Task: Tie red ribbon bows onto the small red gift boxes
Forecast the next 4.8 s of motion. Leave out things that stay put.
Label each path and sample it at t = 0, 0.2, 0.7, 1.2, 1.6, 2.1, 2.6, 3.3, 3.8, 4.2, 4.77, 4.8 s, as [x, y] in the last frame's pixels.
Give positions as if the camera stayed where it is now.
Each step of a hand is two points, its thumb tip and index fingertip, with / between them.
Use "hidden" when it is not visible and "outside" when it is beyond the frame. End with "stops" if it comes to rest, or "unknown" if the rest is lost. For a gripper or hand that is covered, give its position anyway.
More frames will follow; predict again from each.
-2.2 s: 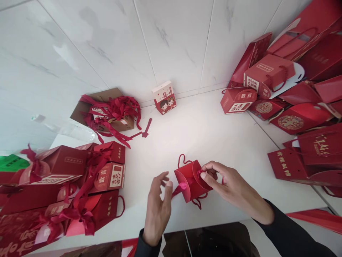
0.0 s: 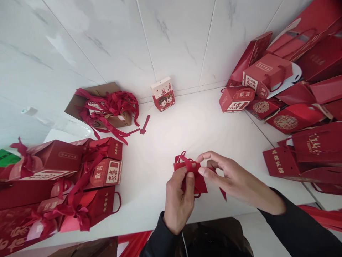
small red gift box with cord handles: [193, 178] [188, 173] [191, 179] [194, 178] [192, 178] [192, 179] [192, 179] [192, 182] stops
red satin ribbon: [192, 167] [196, 177] [179, 173] [183, 184] [181, 181] [184, 175] [186, 176] [190, 178] [191, 178] [191, 179] [191, 176] [191, 176]
left hand: [193, 173]/[198, 173] [198, 176]/[201, 183] [179, 168]/[191, 170] [187, 175]/[195, 172] [184, 173]/[188, 169] [184, 174]/[187, 171] [184, 179]/[185, 177] [168, 184]/[173, 179] [173, 178]/[180, 178] [166, 177]/[172, 175] [169, 150]/[176, 147] [169, 149]/[175, 147]
right hand: [197, 167]/[196, 168] [193, 171]/[181, 160] [198, 177]/[200, 180] [195, 165]/[190, 170] [191, 169]/[191, 174] [194, 165]/[197, 172] [206, 166]/[220, 173] [212, 166]/[219, 174] [201, 166]/[198, 172] [208, 164]/[203, 170] [201, 156]/[196, 150] [201, 156]/[195, 150]

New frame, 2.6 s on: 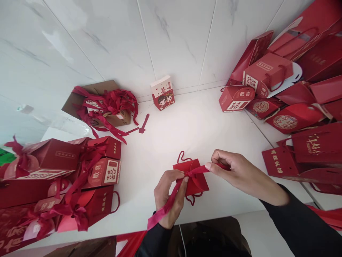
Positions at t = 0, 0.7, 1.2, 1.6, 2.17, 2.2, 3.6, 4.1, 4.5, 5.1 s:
red satin ribbon: [186, 176] [189, 178] [190, 178] [190, 179] [190, 176] [190, 176] [197, 171] [196, 174] stops
left hand: [184, 179]/[185, 177] [167, 184]/[173, 178] [172, 177]/[179, 177] [165, 176]/[172, 174] [169, 149]/[175, 146] [168, 148]/[175, 147] [184, 184]/[184, 178] [185, 184]/[189, 184] stops
right hand: [205, 166]/[220, 172] [212, 166]/[218, 173] [201, 166]/[198, 172] [207, 164]/[203, 169] [201, 156]/[196, 150] [201, 156]/[195, 149] [199, 182]/[197, 186] [200, 183]/[197, 183] [200, 183]/[198, 187] [200, 183]/[198, 186]

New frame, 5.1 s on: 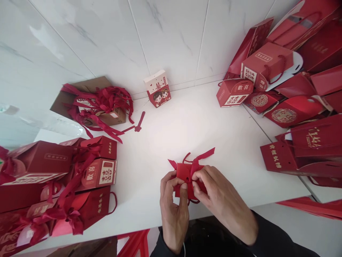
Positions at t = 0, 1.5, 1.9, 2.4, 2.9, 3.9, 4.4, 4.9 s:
small red gift box with cord handles: [189, 182] [190, 183] [192, 184] [192, 184] [196, 181] stops
red satin ribbon: [192, 173] [193, 176] [192, 177] [190, 181] [194, 175] [193, 180] stops
left hand: [183, 183]/[186, 184] [183, 184]/[184, 180] [181, 183]/[183, 182] [172, 189]/[169, 185] [174, 174]/[178, 165] [164, 172]/[168, 169] [162, 162]/[162, 147] [165, 168]/[169, 162]
right hand: [197, 181]/[195, 184] [202, 182]/[203, 188] [199, 177]/[195, 173] [209, 177]/[207, 178] [204, 170]/[199, 160] [214, 169]/[208, 163] [208, 169]/[199, 153] [214, 164]/[214, 146]

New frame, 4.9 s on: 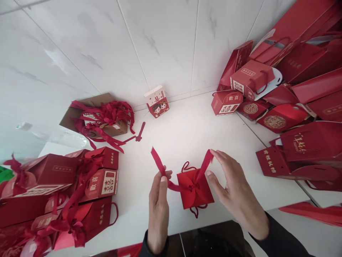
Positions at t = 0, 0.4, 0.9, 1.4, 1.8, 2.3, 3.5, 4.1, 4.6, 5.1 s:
red satin ribbon: [193, 186] [189, 183] [192, 185] [193, 185] [195, 188] [189, 180] [192, 175] [194, 185] [193, 182] [198, 179]
left hand: [164, 176]/[168, 170] [194, 193]/[190, 180] [190, 190]/[192, 188] [189, 188]/[190, 184] [187, 193]/[188, 195] [173, 176]/[179, 169] [173, 171]/[164, 159] [191, 186]/[194, 186] [189, 182]/[193, 181] [195, 183]/[206, 186]
right hand: [209, 171]/[209, 153] [199, 184]/[196, 186] [202, 185]/[201, 190] [204, 181]/[199, 179] [211, 180]/[209, 182] [203, 179]/[199, 173] [196, 184]/[195, 186] [212, 179]/[205, 172] [212, 179]/[206, 178] [205, 187]/[195, 184]

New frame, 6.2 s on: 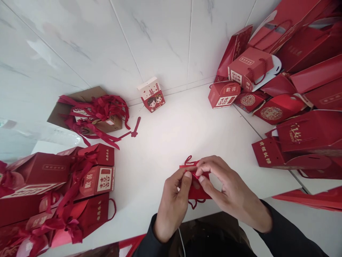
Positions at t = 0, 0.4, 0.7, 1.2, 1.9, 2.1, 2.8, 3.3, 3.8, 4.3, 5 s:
left hand: [192, 170]/[201, 172] [196, 178]/[196, 181] [191, 181]/[195, 177] [187, 180]/[195, 176] [185, 181]/[192, 177] [186, 181]/[186, 180] [188, 180]/[193, 179] [188, 183]/[194, 179] [189, 183]/[191, 181] [187, 188]/[191, 185] [186, 191]/[193, 190]
right hand: [203, 176]/[199, 178] [203, 182]/[198, 181] [202, 178]/[189, 172] [199, 172]/[190, 172] [198, 176]/[191, 177] [199, 176]/[195, 180] [199, 175]/[192, 173] [200, 176]/[199, 182] [203, 174]/[203, 179] [205, 175]/[205, 180] [208, 173]/[207, 177]

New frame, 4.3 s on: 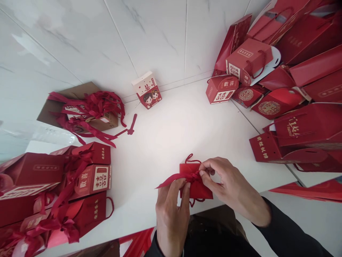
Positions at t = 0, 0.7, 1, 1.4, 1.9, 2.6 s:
left hand: [184, 185]/[188, 182] [183, 188]/[190, 187] [179, 193]/[187, 186] [183, 193]/[188, 190] [179, 191]/[180, 207] [168, 191]/[170, 199]
right hand: [202, 171]/[202, 176] [205, 170]/[204, 174] [209, 167]/[209, 171] [204, 165]/[201, 160] [206, 162]/[207, 167] [208, 159]/[207, 162]

